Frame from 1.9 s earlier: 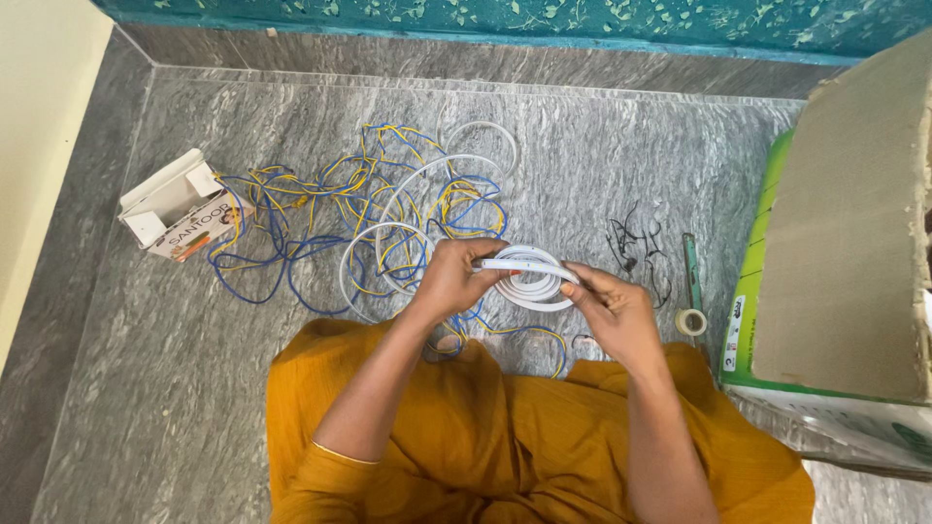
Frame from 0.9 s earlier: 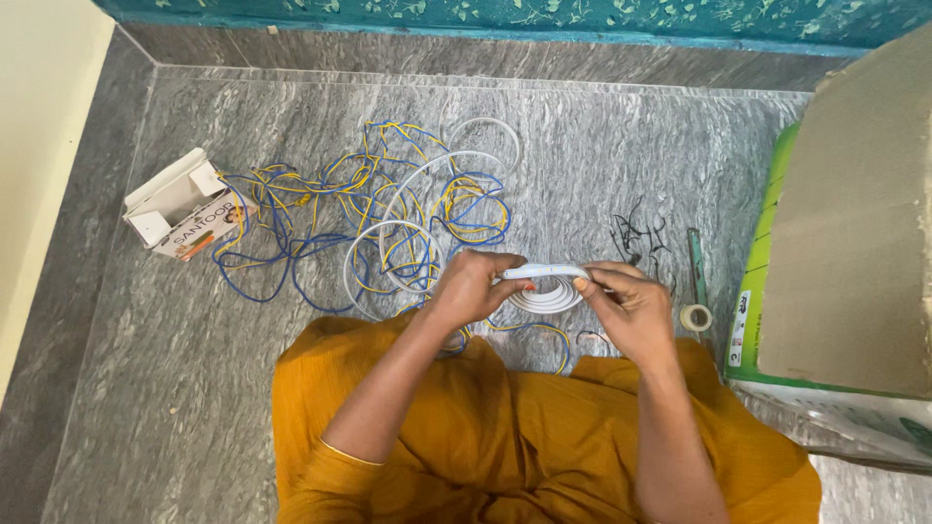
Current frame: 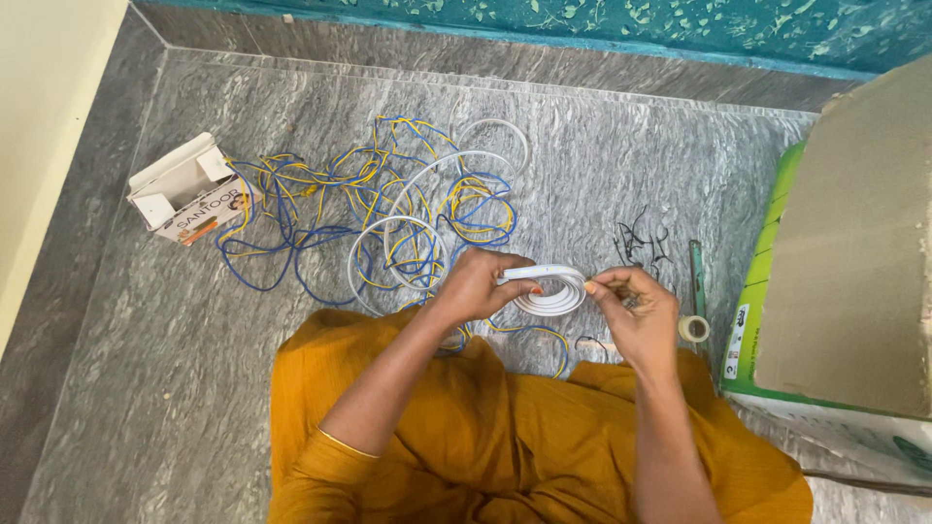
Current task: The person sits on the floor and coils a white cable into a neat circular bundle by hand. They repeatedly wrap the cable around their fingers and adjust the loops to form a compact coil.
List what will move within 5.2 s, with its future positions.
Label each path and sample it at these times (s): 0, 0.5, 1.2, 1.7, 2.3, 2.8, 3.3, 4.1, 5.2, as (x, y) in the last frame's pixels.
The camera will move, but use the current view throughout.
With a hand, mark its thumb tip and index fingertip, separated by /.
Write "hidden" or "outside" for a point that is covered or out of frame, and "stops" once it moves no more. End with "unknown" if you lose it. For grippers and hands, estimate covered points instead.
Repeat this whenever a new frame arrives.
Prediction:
white cable: (549, 288) (550, 281) (561, 278) (555, 283) (564, 293) (561, 294) (582, 280) (579, 274) (558, 258)
left hand: (536, 291)/(537, 273) (535, 280)/(535, 266) (545, 283)/(546, 270) (536, 286)/(542, 267) (552, 304)/(566, 268) (547, 290)/(558, 274) (552, 279)/(562, 264) (527, 267)/(553, 261) (530, 260)/(524, 244)
right hand: (591, 285)/(596, 279) (574, 288)/(586, 276) (582, 276)/(596, 263) (580, 283)/(573, 270) (581, 293)/(573, 275) (576, 294)/(569, 287) (612, 280)/(599, 278) (613, 281)/(597, 281) (575, 281)/(569, 254)

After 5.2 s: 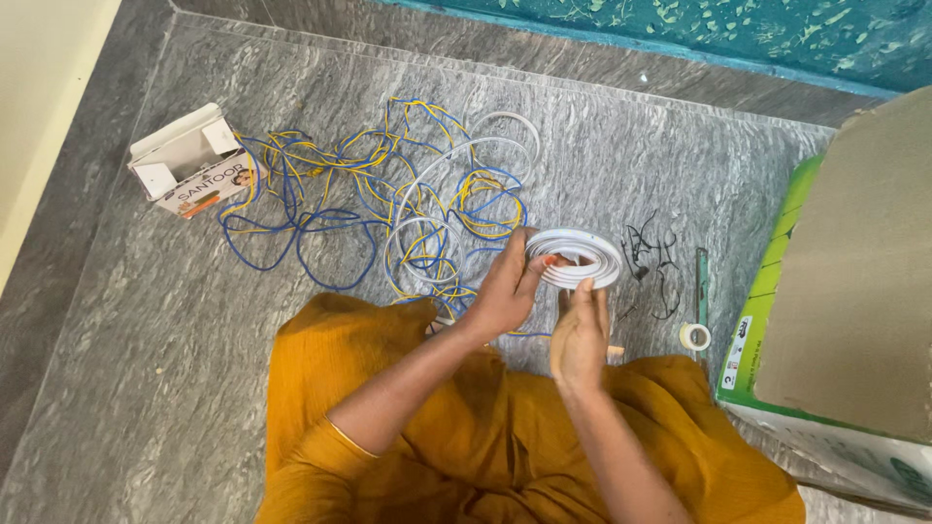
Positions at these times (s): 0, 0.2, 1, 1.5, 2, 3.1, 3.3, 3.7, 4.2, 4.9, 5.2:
white cable: (572, 258) (557, 269) (548, 304) (555, 304) (580, 279) (660, 271) (690, 272) (722, 275) (766, 305) (670, 259) (642, 283)
left hand: (544, 258)/(538, 241) (540, 265)/(533, 253) (534, 294)/(531, 278) (546, 295)/(547, 278) (529, 254)/(559, 252) (599, 295)/(619, 276) (614, 286)/(644, 267) (637, 260)/(674, 247) (731, 307)/(731, 243) (627, 241)/(631, 204) (620, 271)/(639, 247)
right hand: (588, 282)/(583, 254) (586, 283)/(601, 242) (569, 323)/(556, 309) (562, 306)/(552, 303) (598, 284)/(588, 275) (674, 304)/(682, 284) (696, 310)/(705, 289) (733, 322)/(732, 282) (753, 353)/(745, 307) (668, 296)/(716, 255) (627, 291)/(656, 257)

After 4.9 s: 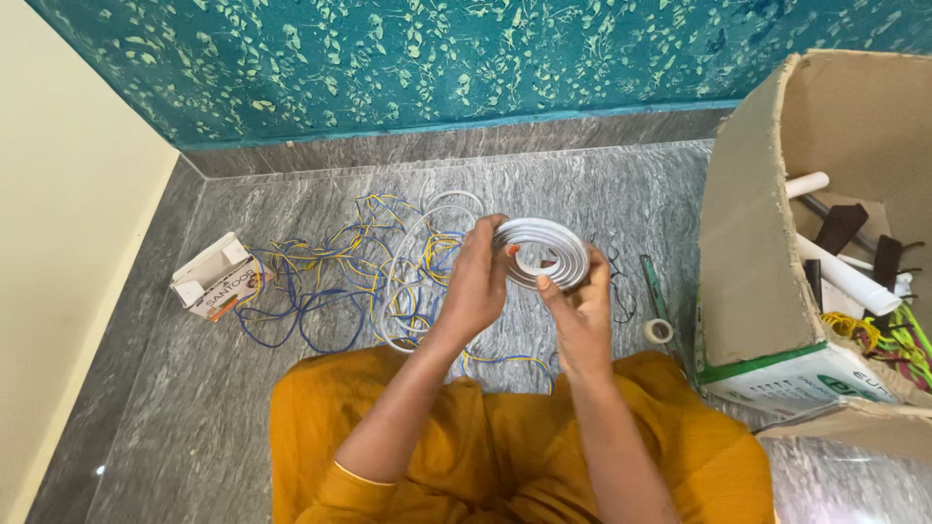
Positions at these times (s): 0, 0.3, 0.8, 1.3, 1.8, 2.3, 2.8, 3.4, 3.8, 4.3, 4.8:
white cable: (540, 255) (542, 282) (529, 295) (524, 295) (533, 285) (524, 287) (502, 291) (497, 299) stops
left hand: (507, 248)/(501, 223) (517, 275)/(522, 253) (504, 281)/(516, 268) (485, 291)/(497, 283) (492, 303)/(510, 305) (490, 305)/(503, 298) (488, 298)/(491, 284) (485, 301)/(489, 289) (486, 300)/(493, 292) (493, 304)/(492, 301) (489, 302)/(482, 288)
right hand: (544, 280)/(575, 245) (538, 293)/(554, 263) (535, 299)/(535, 289) (533, 297)/(531, 286) (542, 286)/(544, 277) (535, 289)/(537, 282) (512, 298)/(512, 289) (492, 300)/(518, 270) (522, 285)/(524, 275) (529, 277)/(528, 270) (519, 286)/(522, 268)

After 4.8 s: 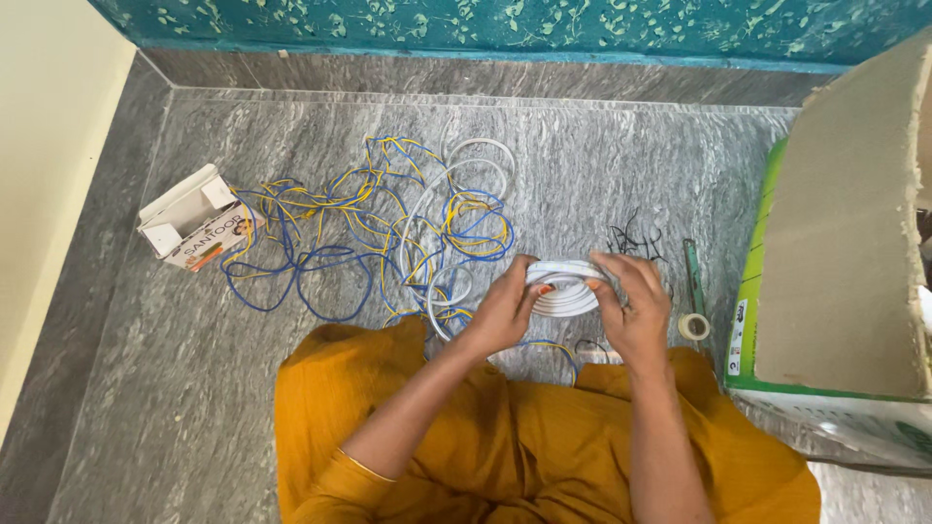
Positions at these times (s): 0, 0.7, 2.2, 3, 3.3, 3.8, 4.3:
white cable: (564, 287) (557, 295) (566, 283) (548, 321) (554, 317) (554, 301) (561, 292)
left hand: (541, 285)/(534, 266) (534, 288)/(532, 277) (535, 276)/(528, 244) (538, 318)/(545, 305) (542, 325)/(549, 308) (533, 304)/(539, 285) (537, 291)/(540, 275)
right hand: (592, 279)/(600, 256) (594, 295)/(596, 266) (585, 286)/(573, 277) (551, 335)/(545, 319) (563, 320)/(563, 311) (569, 325)/(568, 307) (572, 305)/(571, 282)

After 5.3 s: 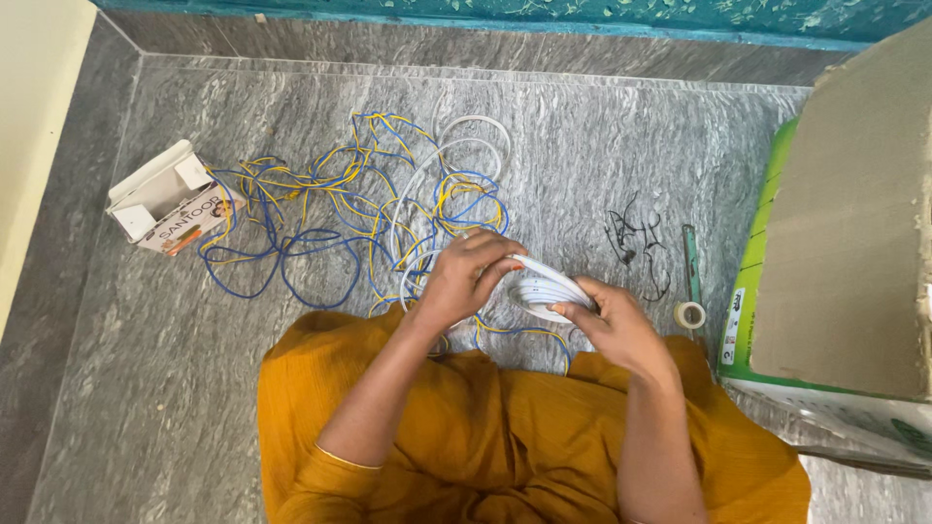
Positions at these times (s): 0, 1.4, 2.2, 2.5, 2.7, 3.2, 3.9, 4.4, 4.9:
white cable: (550, 291) (553, 305) (539, 286) (542, 290) (543, 295) (545, 280) (568, 283) (629, 274) (744, 259)
left hand: (518, 265)/(520, 254) (538, 303)/(527, 291) (523, 287)/(507, 275) (527, 295)/(510, 284) (528, 297)/(512, 287) (522, 277)/(515, 278) (531, 269)/(548, 253) (574, 253)/(600, 224) (593, 278)/(635, 224)
right hand: (559, 310)/(554, 299) (556, 306)/(551, 283) (574, 285)/(566, 270) (576, 279)/(570, 268) (579, 282)/(567, 273) (564, 288)/(553, 282) (577, 288)/(567, 275) (648, 272)/(635, 251) (811, 306)/(801, 263)

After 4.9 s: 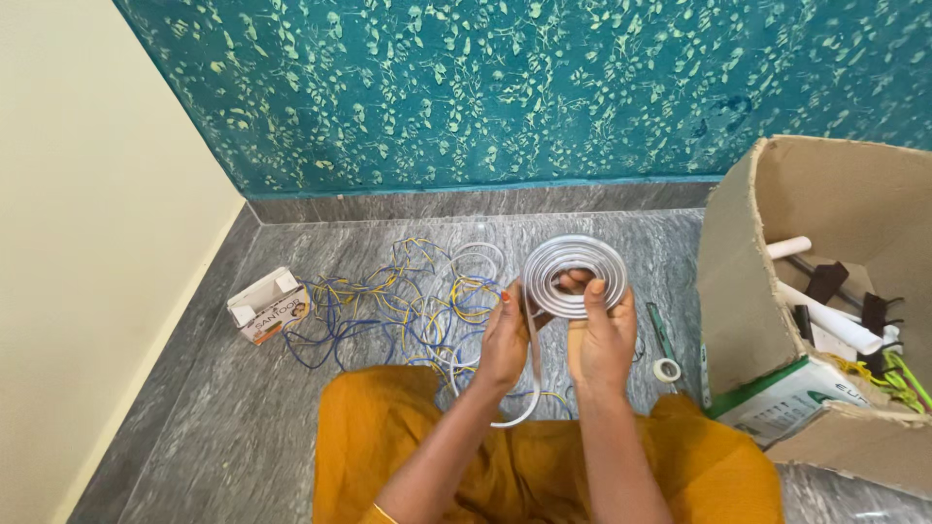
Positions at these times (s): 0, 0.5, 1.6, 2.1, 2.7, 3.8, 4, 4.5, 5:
white cable: (575, 277) (603, 278) (554, 288) (539, 304) (533, 328) (553, 335) (544, 334) (542, 329) (604, 312)
left hand: (507, 296)/(533, 275) (556, 304)/(569, 282) (536, 287)/(543, 285) (520, 304)/(524, 307) (519, 327)/(518, 327) (504, 319)/(499, 295) (524, 333)/(527, 301) (463, 278)/(465, 277) (359, 264)/(367, 271)
right hand: (596, 286)/(595, 272) (618, 292)/(622, 281) (582, 292)/(599, 269) (566, 293)/(553, 296) (544, 313)/(534, 319) (553, 337)/(554, 343) (537, 345)/(537, 347) (551, 341)/(547, 336) (620, 308)/(611, 305)

